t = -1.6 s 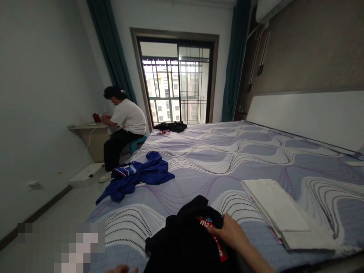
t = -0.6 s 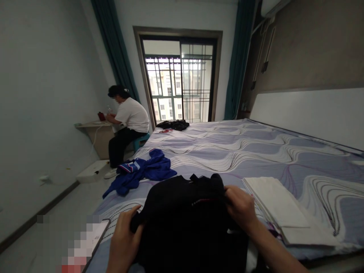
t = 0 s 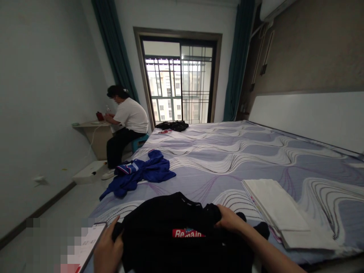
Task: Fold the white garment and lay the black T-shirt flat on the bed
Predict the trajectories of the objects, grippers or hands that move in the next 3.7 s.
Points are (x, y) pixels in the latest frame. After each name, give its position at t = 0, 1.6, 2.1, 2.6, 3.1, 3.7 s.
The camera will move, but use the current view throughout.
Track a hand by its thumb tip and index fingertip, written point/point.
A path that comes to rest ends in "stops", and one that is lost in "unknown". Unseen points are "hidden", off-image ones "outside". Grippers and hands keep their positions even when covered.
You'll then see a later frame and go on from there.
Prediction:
black T-shirt with red logo: (185, 239) (198, 242) (198, 241) (206, 244) (203, 239) (199, 238)
left hand: (122, 226)/(120, 216) (129, 224)/(122, 239) (153, 236)/(152, 227) (157, 233)/(154, 237) unknown
right hand: (217, 227)/(213, 214) (261, 193)/(253, 184) (233, 260)/(229, 259) (232, 201)/(235, 194) (227, 194)/(227, 194) (227, 194)/(228, 193)

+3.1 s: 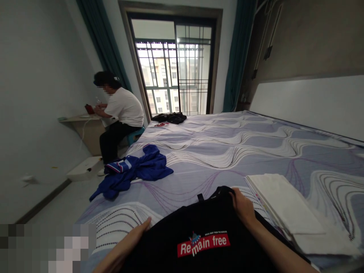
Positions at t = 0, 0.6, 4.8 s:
black T-shirt with red logo: (204, 244) (200, 248) (189, 229)
right hand: (230, 193)/(230, 192) (230, 193)/(231, 192) (203, 222)/(204, 203)

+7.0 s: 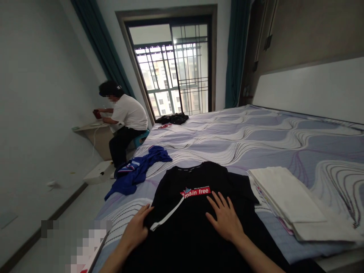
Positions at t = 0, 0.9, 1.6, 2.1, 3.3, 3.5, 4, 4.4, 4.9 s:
black T-shirt with red logo: (196, 223) (197, 217) (200, 214) (195, 215) (194, 207) (194, 207) (193, 208) (191, 211) (190, 207)
left hand: (142, 224)/(154, 205) (170, 194)/(168, 183) (163, 189)/(158, 181) (164, 191)/(159, 182) (158, 175)/(155, 176) (157, 173)/(154, 174) (147, 206)/(151, 190) (143, 218)/(145, 214) (139, 211)/(147, 205)
right hand: (207, 212)/(207, 196) (207, 213)/(206, 195) (246, 179)/(249, 178) (224, 210)/(215, 183) (223, 168)/(225, 170) (222, 166)/(224, 167) (238, 206)/(233, 185) (247, 203)/(237, 190) (247, 203)/(239, 199)

